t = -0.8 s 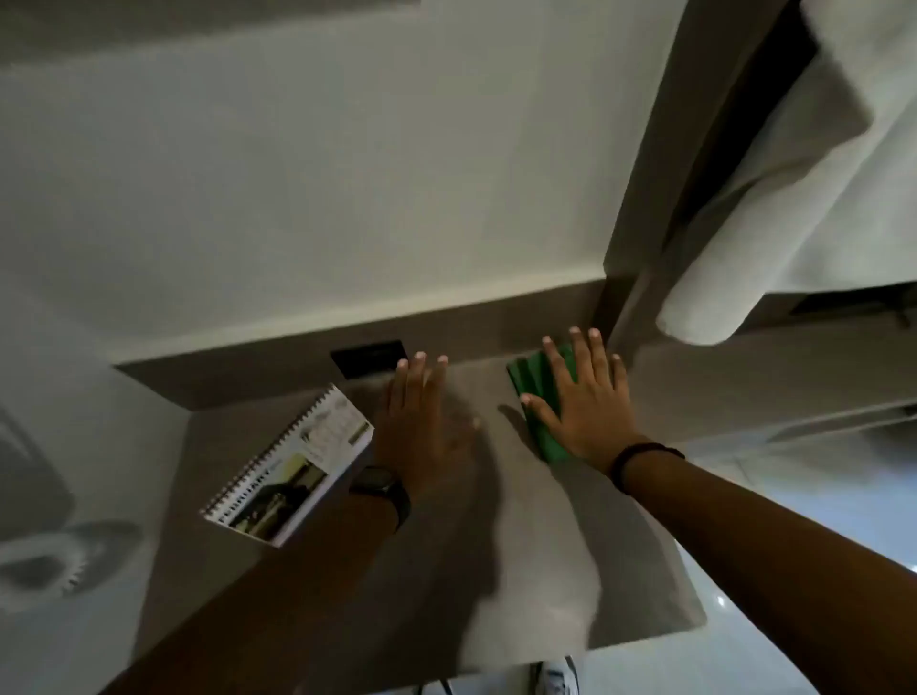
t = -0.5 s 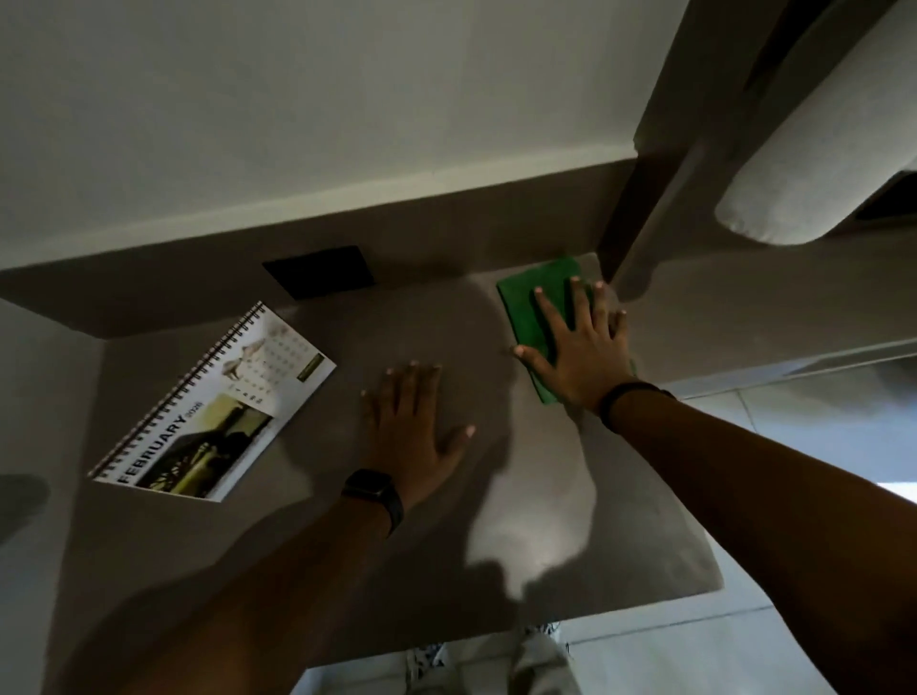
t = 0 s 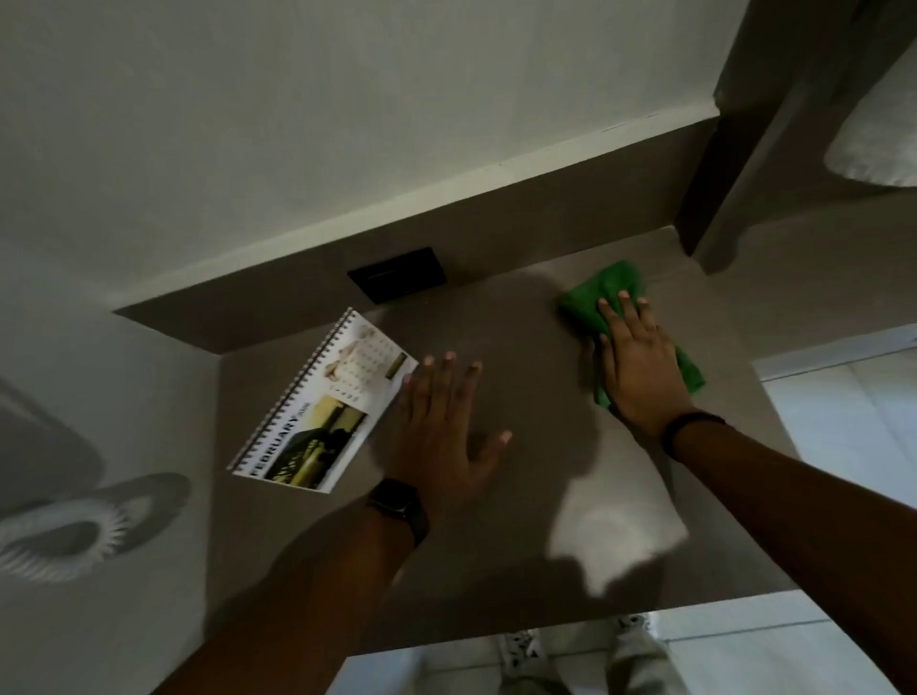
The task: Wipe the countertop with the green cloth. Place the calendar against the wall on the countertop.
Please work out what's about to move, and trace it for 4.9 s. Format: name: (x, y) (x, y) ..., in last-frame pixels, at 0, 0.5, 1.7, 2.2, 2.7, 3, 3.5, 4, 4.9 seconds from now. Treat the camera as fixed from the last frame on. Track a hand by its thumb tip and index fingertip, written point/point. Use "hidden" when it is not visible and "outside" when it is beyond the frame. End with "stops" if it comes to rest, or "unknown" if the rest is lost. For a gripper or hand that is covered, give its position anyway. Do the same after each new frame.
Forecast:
green cloth: (622, 327) (412, 360) (403, 362) (373, 379) (397, 367) (393, 376) (398, 356) (491, 342) (650, 304)
left hand: (504, 431)/(470, 362) (327, 417)/(297, 335) (336, 417)/(306, 339) (336, 420)/(305, 343) (340, 419)/(308, 345) (340, 419)/(308, 344) (338, 420)/(308, 340) (374, 379)/(321, 302) (562, 364)/(518, 317)
right hand: (604, 338)/(609, 304) (390, 374)/(406, 331) (364, 406)/(376, 334) (347, 431)/(337, 364) (364, 416)/(368, 343) (366, 424)/(364, 353) (353, 408)/(370, 329) (488, 371)/(491, 306) (592, 333)/(608, 290)

